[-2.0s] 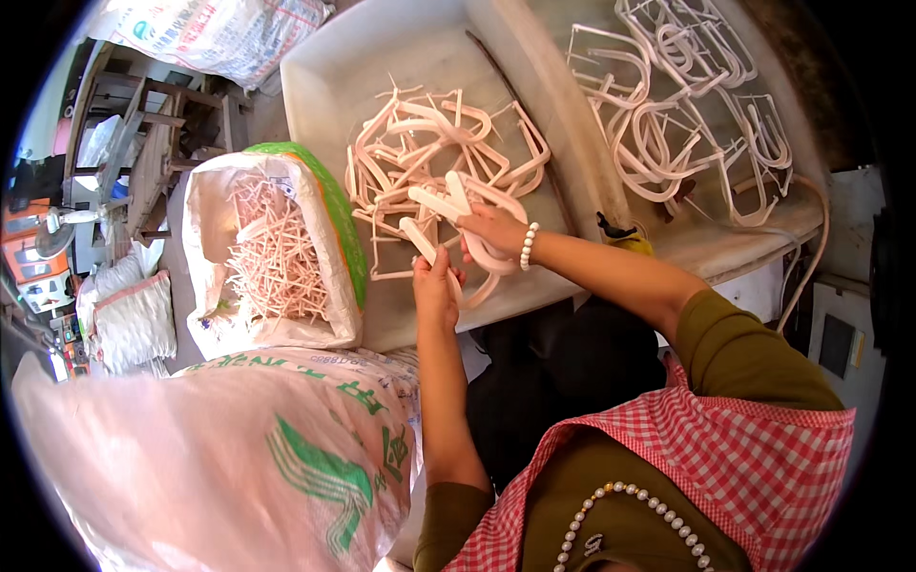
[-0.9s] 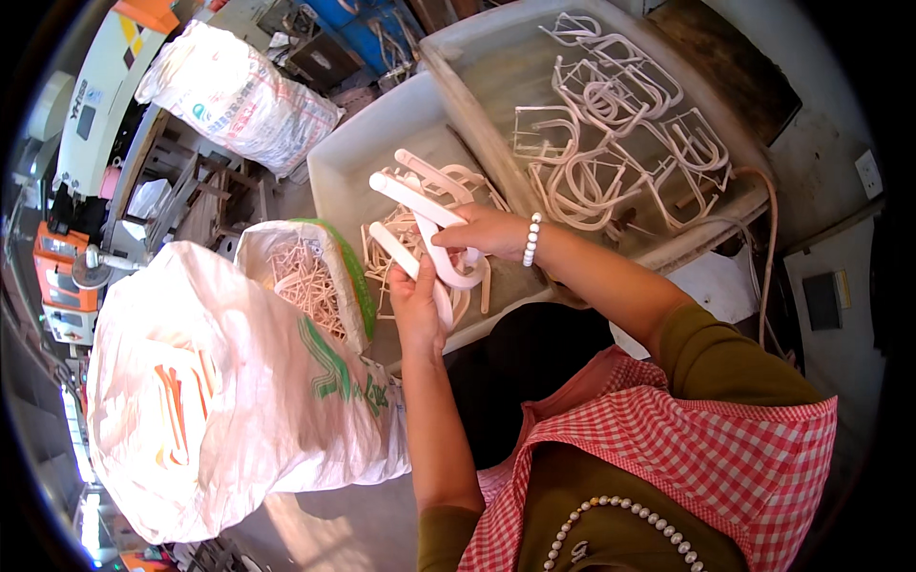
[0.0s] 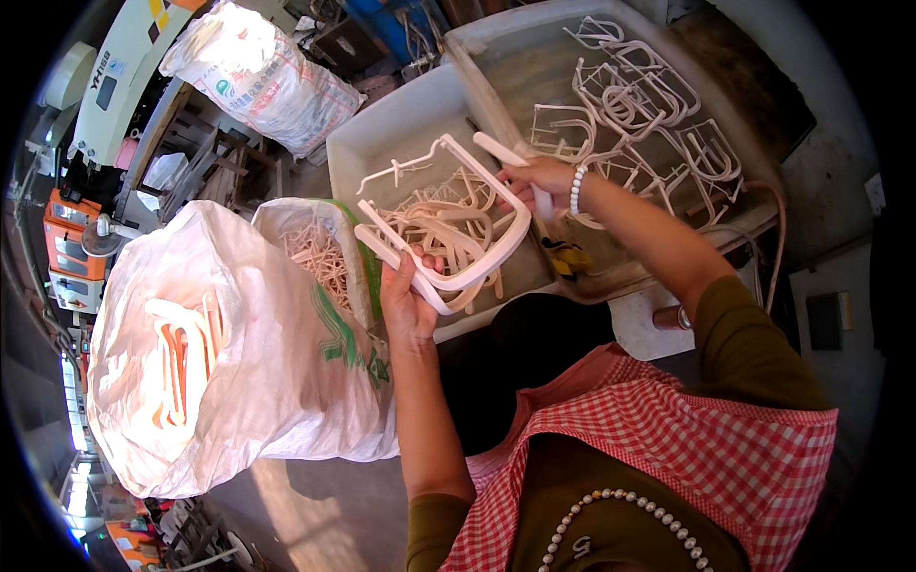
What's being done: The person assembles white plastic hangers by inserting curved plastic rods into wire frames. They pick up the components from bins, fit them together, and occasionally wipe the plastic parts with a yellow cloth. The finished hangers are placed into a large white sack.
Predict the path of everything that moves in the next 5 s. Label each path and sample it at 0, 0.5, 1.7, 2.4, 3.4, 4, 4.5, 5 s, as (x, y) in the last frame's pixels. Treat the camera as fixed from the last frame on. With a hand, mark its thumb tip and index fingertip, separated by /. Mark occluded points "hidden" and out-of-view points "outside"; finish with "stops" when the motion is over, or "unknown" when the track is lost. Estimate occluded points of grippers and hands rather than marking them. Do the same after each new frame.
bunch of pale pink U-shaped plastic handles: (422, 265) (472, 213) (484, 137) (512, 87) (445, 167) (447, 229) (481, 231) (425, 233)
pale pink U-shaped plastic handle: hidden hidden (478, 222) (417, 195) (401, 240) hidden hidden hidden
left hand: (407, 252)/(405, 244) (446, 236)/(452, 228) (471, 213)/(475, 175) (424, 208)/(416, 220) (404, 216)/(408, 216) (459, 222)/(462, 209) (502, 253)/(494, 235) (457, 240)/(451, 234)
right hand: (505, 166)/(499, 182) (470, 224)/(460, 220) (556, 157)/(524, 154) (505, 136)/(503, 130) (447, 209)/(445, 198) (461, 265)/(459, 256) (437, 140)/(422, 164) (424, 259)/(397, 239)

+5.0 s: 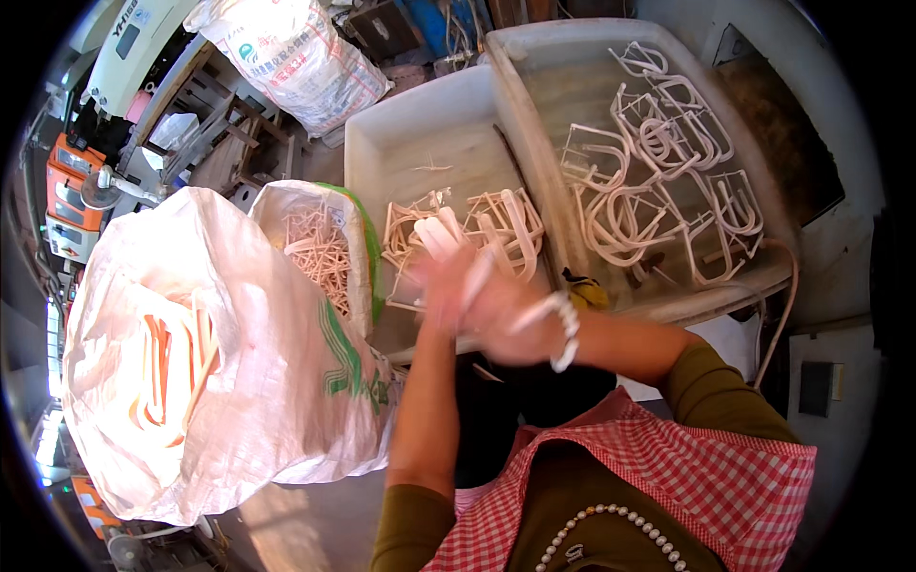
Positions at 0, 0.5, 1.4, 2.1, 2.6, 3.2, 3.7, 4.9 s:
bunch of pale pink U-shaped plastic handles: (447, 243) (416, 275) (430, 286) (420, 286) (451, 263) (460, 251) (488, 258) (441, 259)
pale pink U-shaped plastic handle: hidden hidden (508, 174) (528, 167) (471, 242) hidden hidden hidden
left hand: (480, 257)/(474, 249) (423, 268)/(419, 261) (449, 287)/(445, 279) (421, 266)/(423, 264) (462, 243)/(446, 224) (482, 243)/(465, 224) (495, 257)/(489, 231) (456, 239)/(415, 210)
right hand: (467, 298)/(439, 269) (463, 161)/(481, 139) (510, 184)/(511, 185) (526, 169)/(528, 179) (487, 245)/(468, 260) (478, 276)/(460, 259) (511, 270)/(497, 259) (523, 408)/(518, 393)

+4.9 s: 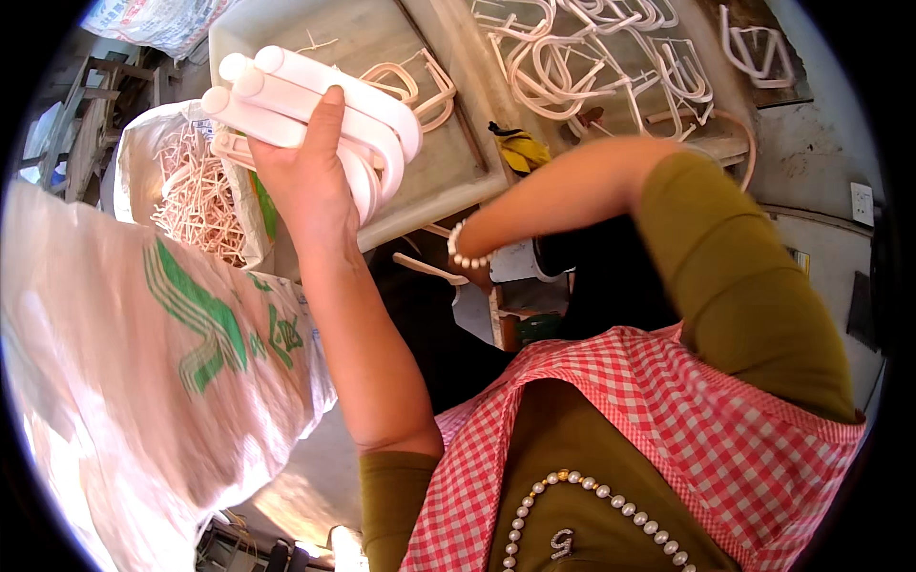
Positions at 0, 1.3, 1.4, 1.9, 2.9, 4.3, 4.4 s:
bunch of pale pink U-shaped plastic handles: (322, 126) (358, 106) (372, 101) (384, 96) (382, 106) (422, 89) (423, 88)
pale pink U-shaped plastic handle: (429, 266) (532, 76) (594, 49) (527, 26) (405, 61) hidden hidden
left hand: (337, 92)/(278, 73) (356, 75)/(322, 63) (370, 69)/(343, 60) (387, 69)/(360, 55) (367, 86)/(366, 67) (418, 84)/(409, 68) (419, 82)/(414, 69)
right hand: (467, 294)/(457, 277) (544, 110)/(547, 92) (591, 53)/(599, 52) (592, 2)/outside (451, 43)/(451, 36) (450, 64)/(429, 62) (455, 62)/(431, 60)

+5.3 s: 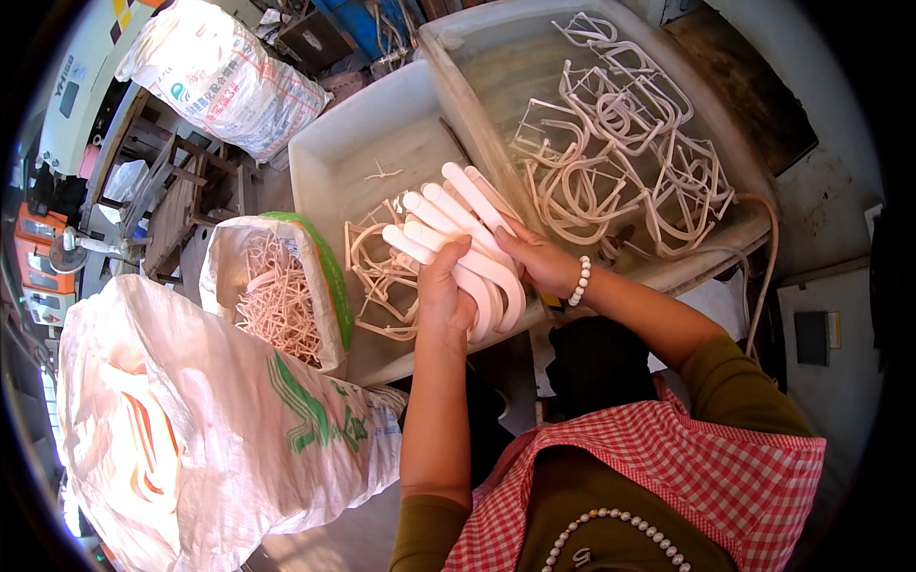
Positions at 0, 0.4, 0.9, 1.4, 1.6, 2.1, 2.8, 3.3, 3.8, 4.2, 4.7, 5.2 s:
bunch of pale pink U-shaped plastic handles: (461, 246) (463, 246) (452, 253) (460, 240) (440, 234) (385, 261) outside outside outside outside (447, 245) (446, 245)
red Bentech spray can: (666, 337) (666, 337) (666, 337) (671, 333) (713, 310) (611, 215) (589, 251) (569, 154) (592, 179) (629, 235) (616, 203) (514, 227)
left hand: (462, 238)/(463, 220) (463, 241)/(462, 220) (442, 239)/(436, 222) (462, 233)/(449, 215) (446, 232)/(428, 210) (408, 258)/(385, 222) outside outside outside outside (460, 247)/(452, 223) (463, 240)/(459, 220)
right hand: (496, 231)/(473, 217) (493, 236)/(482, 209) (702, 254)/(697, 248) (670, 339)/(693, 321) (718, 307)/(739, 287) (645, 169)/(643, 127) (623, 149)/(591, 54) (557, 79)/(557, 13) (586, 104)/(584, 39) (645, 152)/(615, 55) (626, 113)/(556, 76) (493, 199)/(471, 155)

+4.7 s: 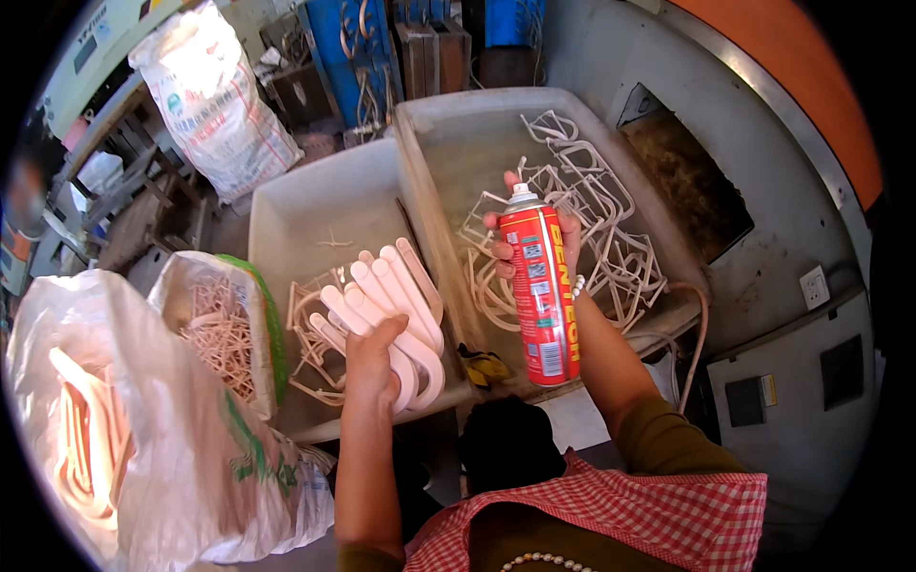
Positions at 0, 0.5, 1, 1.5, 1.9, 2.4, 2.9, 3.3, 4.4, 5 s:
bunch of pale pink U-shaped plastic handles: (389, 315) (387, 315) (387, 316) (389, 318) (385, 320) (397, 321) (410, 321) (404, 316) (401, 322) (383, 341)
red Bentech spray can: (541, 289) (440, 301) (445, 308) (436, 311) (434, 316) (457, 315) (525, 331) (602, 410) (595, 396) (595, 396)
yellow and black cloth: (484, 366) (484, 366) (484, 366) (484, 366) (484, 366) (484, 366) (484, 366) (484, 366) (477, 366) (373, 285)
left hand: (401, 318)/(396, 295) (403, 312)/(402, 294) (403, 312)/(401, 294) (411, 312)/(409, 294) (416, 313)/(418, 301) unknown
right hand: (561, 213)/(506, 176) (435, 278)/(422, 237) (427, 288)/(413, 252) (418, 300)/(401, 260) (415, 309)/(395, 271) (438, 307)/(426, 265) (512, 326)/(506, 279) (597, 407)/(609, 377) (491, 377)/(491, 358) (371, 303)/(379, 284)

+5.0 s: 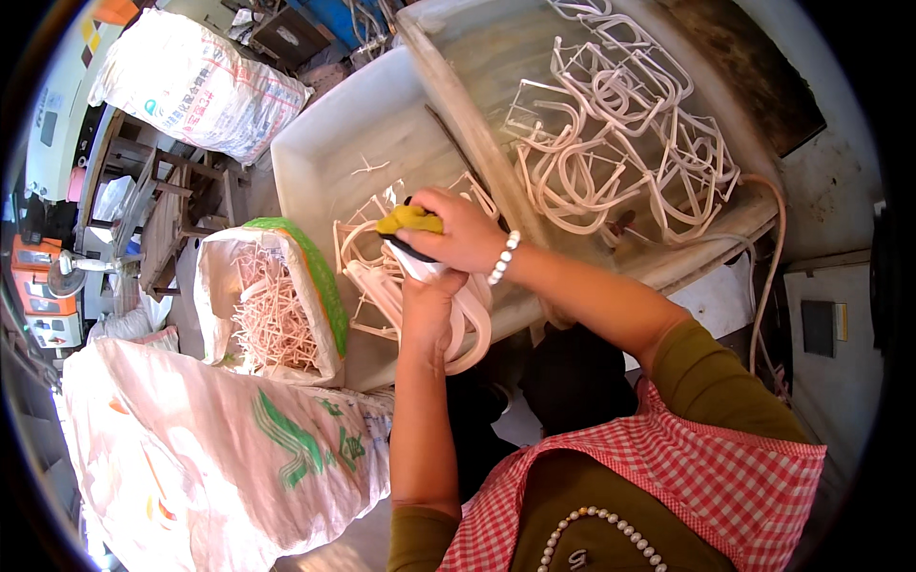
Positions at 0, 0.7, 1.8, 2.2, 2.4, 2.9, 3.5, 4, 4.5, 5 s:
bunch of pale pink U-shaped plastic handles: (434, 283) (443, 282) (461, 285) (435, 277) (428, 286) (421, 335) (423, 360) (426, 330) (429, 326) (436, 312)
yellow and black cloth: (408, 223) (431, 212) (466, 234) (537, 285) (539, 284) hidden hidden hidden (549, 284) (549, 284)
small bunch of pale pink plastic handles: hidden hidden hidden hidden hidden hidden (458, 314) (509, 270) (599, 189) (619, 168)
left hand: (464, 269)/(453, 244) (464, 284)/(456, 257) (485, 283)/(478, 257) (446, 288)/(439, 261) (444, 292)/(438, 265) (435, 320)/(425, 288) (402, 346)/(385, 306) (439, 286)/(425, 262) (425, 291)/(418, 280) (421, 277)/(436, 265)
right hand: (409, 245)/(415, 221) (432, 221)/(436, 202) (462, 236)/(445, 210) (541, 292)/(523, 263) (543, 305)/(527, 271) (437, 328)/(401, 308) (427, 325)/(394, 286) (497, 290)/(448, 217) (584, 238)/(583, 226) (599, 179)/(598, 183)

